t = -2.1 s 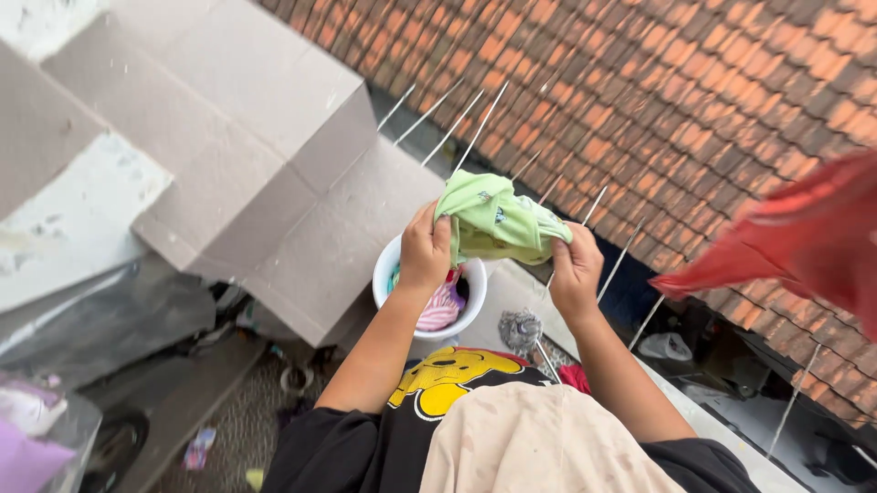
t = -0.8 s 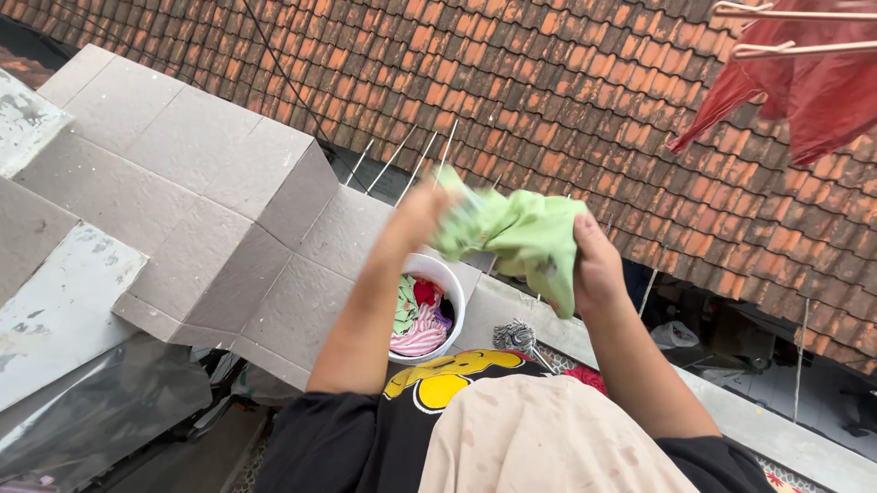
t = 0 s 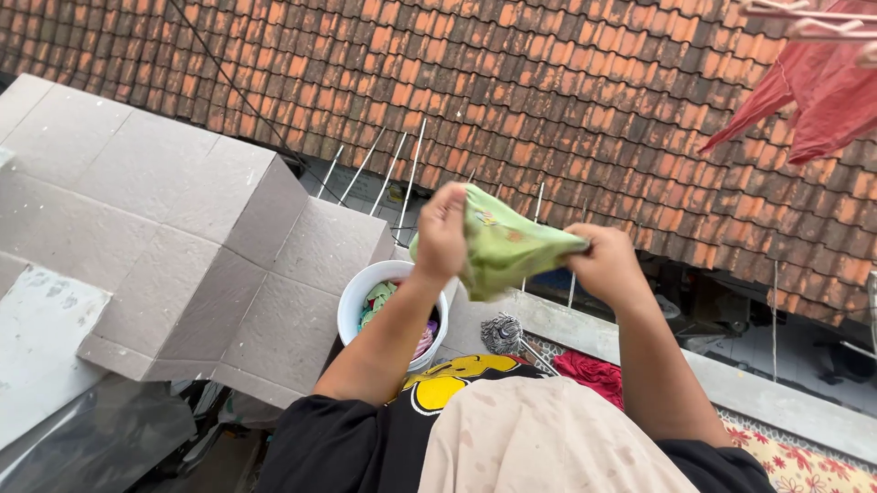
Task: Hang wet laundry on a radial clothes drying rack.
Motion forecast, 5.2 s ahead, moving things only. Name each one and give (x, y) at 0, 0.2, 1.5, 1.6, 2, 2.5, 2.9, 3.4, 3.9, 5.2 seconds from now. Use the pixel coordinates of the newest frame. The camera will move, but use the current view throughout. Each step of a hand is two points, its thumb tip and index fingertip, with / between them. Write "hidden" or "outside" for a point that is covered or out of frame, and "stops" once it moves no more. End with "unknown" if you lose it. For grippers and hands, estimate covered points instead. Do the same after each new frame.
light green printed shirt: (504, 246) (514, 244) (539, 263) (540, 256) (533, 251) (561, 273) (532, 233) (551, 246) (652, 249) (654, 354)
left hand: (466, 198)/(479, 205) (482, 200)/(489, 190) (494, 271)/(507, 262) (469, 228)/(500, 219) (443, 198)/(490, 196) (433, 201)/(454, 195) (416, 189)/(434, 180) (459, 183)/(454, 164) (531, 196)/(549, 183) (730, 32)/outside
right hand: (556, 258)/(555, 240) (594, 224)/(581, 220) (622, 243)/(579, 228) (631, 244)/(591, 226) (622, 251)/(586, 230) (690, 270)/(641, 261) (656, 220)/(650, 226) (692, 254)/(707, 244) (833, 259)/(831, 260) (738, 339)/(746, 299)

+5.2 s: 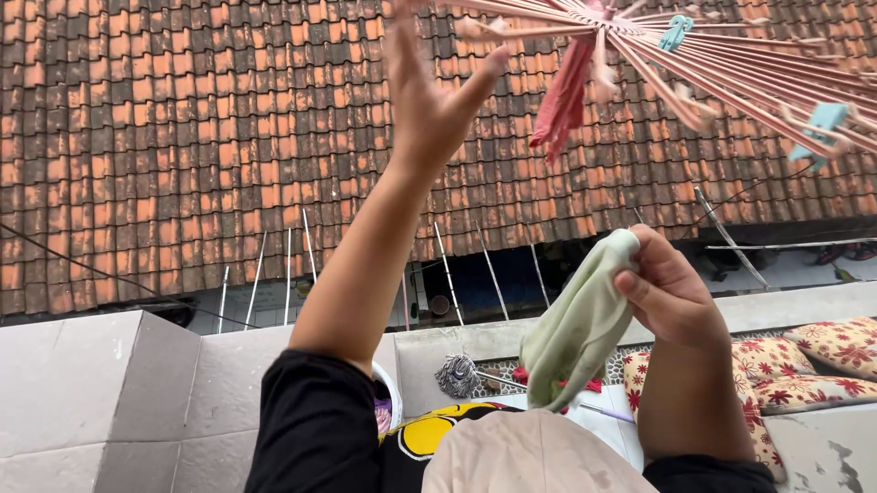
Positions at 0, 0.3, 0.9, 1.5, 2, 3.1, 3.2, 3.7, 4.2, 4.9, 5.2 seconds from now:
light green printed shirt: (578, 323) (587, 324) (577, 332) (600, 328) (585, 335) (539, 278) (531, 275) (543, 250) (543, 243) (542, 244) (547, 252)
pink radial drying rack: (603, 25) (592, 17) (555, 32) (586, 47) (603, 57) (581, 43) (584, 46) (595, 54) (581, 52) (584, 56) (601, 59)
left hand: (497, 57)/outside (533, 75)/(547, 88) (474, 150)/(480, 146) (461, 157)/(482, 178) (472, 176)/(489, 197) (522, 229)/(514, 219) (525, 244)/(514, 231) (530, 291)/(505, 268) (545, 293)/(504, 265) (536, 274)/(514, 249) (541, 279)/(514, 255)
right hand: (628, 279)/(617, 245) (641, 275)/(634, 256) (593, 289)/(603, 269) (654, 276)/(655, 267) (615, 297)/(621, 282) (562, 181)/(563, 191) (567, 157)/(563, 170) (578, 117)/(568, 118) (589, 175)/(589, 164) (563, 293)/(587, 282) (571, 256)/(582, 252)

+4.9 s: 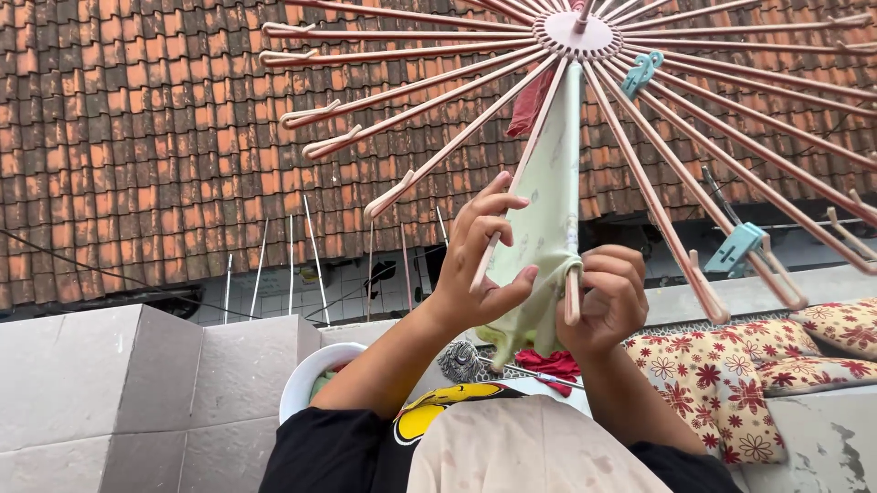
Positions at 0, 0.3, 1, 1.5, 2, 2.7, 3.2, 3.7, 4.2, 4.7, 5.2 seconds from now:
light green printed shirt: (540, 233) (547, 240) (557, 243) (546, 208) stops
light green printed shorts: (321, 385) (321, 385) (321, 385) (321, 385) (321, 385) (321, 385) (313, 363) (317, 361) (305, 354) (292, 352) (301, 354)
pink radial drying rack: (578, 34) (597, 40) (608, 46) (573, 40) (414, 159) stops
left hand: (531, 266)/(507, 241) (535, 271)/(507, 247) (542, 271)/(519, 250) (531, 263)/(527, 198) (460, 270)/(435, 202) (294, 384)/(281, 382) (302, 389)/(289, 382) (317, 385)/(304, 380) (298, 371)/(303, 363) (234, 359)/(248, 337) (255, 339)/(280, 325)
right hand: (558, 286)/(584, 274) (568, 246)/(578, 243) (564, 306)/(590, 299) (565, 298)/(582, 262) (481, 323)/(476, 300) (325, 351)/(313, 348) (355, 368)/(347, 358) (339, 362)/(335, 359) (294, 331)/(284, 333) (312, 312)/(309, 310) (308, 332)/(291, 327)

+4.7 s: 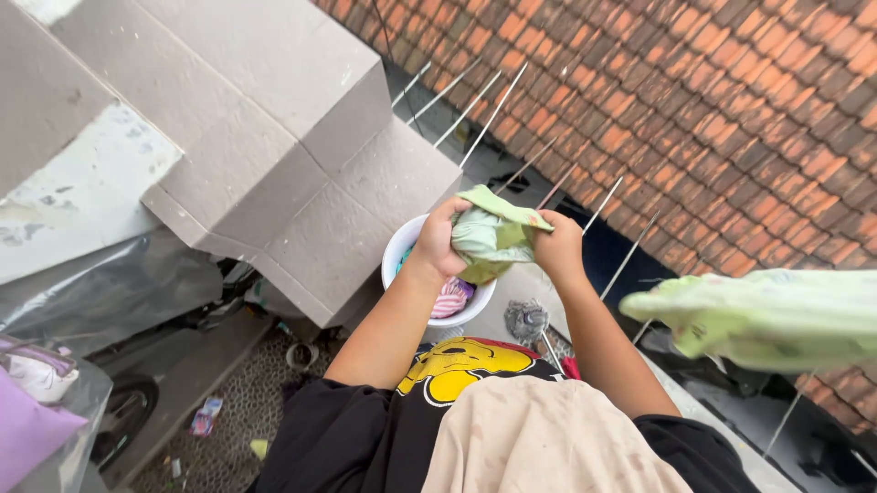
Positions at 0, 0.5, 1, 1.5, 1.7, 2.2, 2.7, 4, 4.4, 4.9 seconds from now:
light green printed shorts: (493, 236) (513, 253) (564, 275) (617, 308) (622, 353) (658, 352) (663, 378) (645, 432) (682, 457) (651, 439)
left hand: (469, 200)/(491, 194) (488, 199)/(511, 209) (531, 259)/(581, 255) (581, 229)/(625, 255) (572, 342)/(635, 341) (577, 326)/(576, 312) (652, 321)/(634, 298) outside (787, 301)/(814, 260) (837, 481)/outside
right hand: (531, 222)/(527, 216) (559, 256)/(548, 235) (616, 275)/(589, 249) (639, 385)/(646, 342) (659, 384)/(682, 355) (673, 429)/(684, 403) (705, 439)/(734, 394) (702, 438)/(724, 425) (726, 450)/(736, 464) (707, 447)/(729, 442)

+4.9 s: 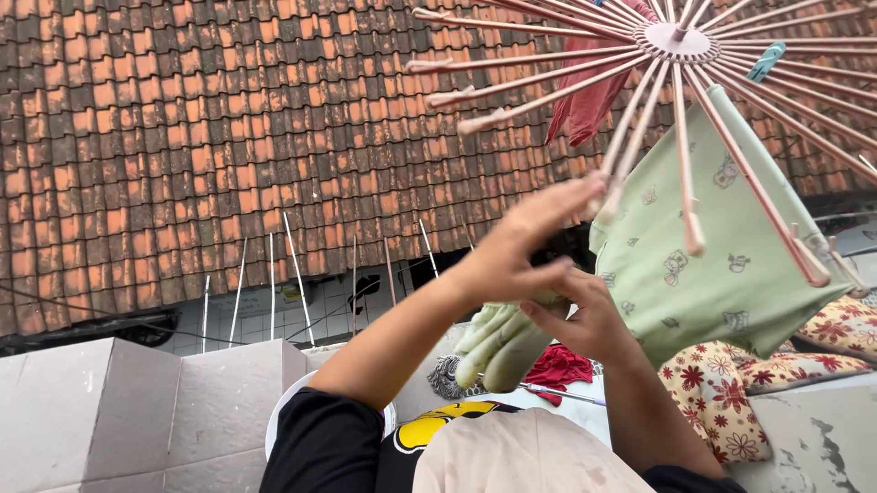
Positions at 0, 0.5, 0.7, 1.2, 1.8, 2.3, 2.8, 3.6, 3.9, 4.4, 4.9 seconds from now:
light green printed shorts: (502, 342) (540, 333) (542, 333) (520, 341) (553, 337) (553, 339) (552, 342) (561, 341) (555, 282) (563, 230) (540, 210)
pink radial drying rack: (677, 41) (687, 28) (689, 25) (687, 25) (667, 33) (616, 32) (615, 40) (617, 41) (629, 46) (617, 51) (588, 46)
left hand: (562, 256)/(594, 179) (513, 200)/(495, 179) (512, 155)/(484, 82) (603, 273)/(630, 179) (582, 209)/(584, 181) (500, 180)/(481, 162) (453, 171)/(470, 195) (452, 192)/(464, 214) (456, 201)/(465, 222) (452, 208)/(462, 234) (415, 203)/(439, 228)
right hand: (528, 308)/(531, 291) (547, 303)/(565, 301) (547, 303)/(565, 305) (550, 307)/(552, 291) (568, 307)/(581, 304) (566, 310)/(585, 309) (594, 343)/(598, 316) (584, 317)/(585, 305) (579, 201)/(585, 203) (597, 140)/(588, 133) (602, 153)/(593, 130)

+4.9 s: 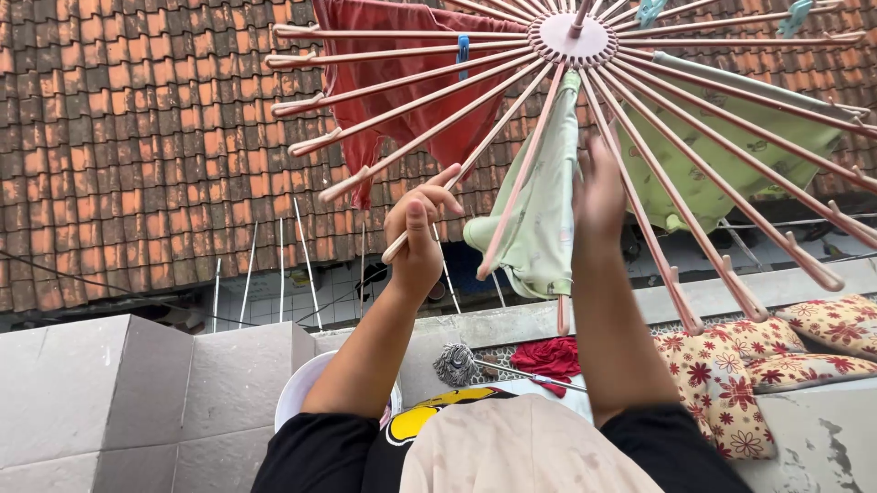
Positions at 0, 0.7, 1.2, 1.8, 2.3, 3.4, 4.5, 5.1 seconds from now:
light green printed shorts: (537, 205) (535, 189) (531, 193) (559, 198) (573, 181) (554, 127) hidden hidden
pink radial drying rack: (574, 37) (563, 35) (562, 34) (597, 37) (597, 37) (597, 37) hidden hidden
left hand: (409, 201)/(435, 226) (429, 206)/(441, 228) (430, 207)/(444, 229) (511, 248)/(482, 214) (540, 248)/(541, 240) (457, 240)/(453, 242) (330, 376)/(321, 370) (334, 380)/(321, 370)
right hand: (602, 144)/(594, 121) (532, 249)/(540, 223) (564, 226)/(570, 216) (601, 292)/(612, 292) (593, 280)/(602, 290) (495, 295)/(507, 296) (353, 343)/(336, 332) (397, 373)/(382, 360)

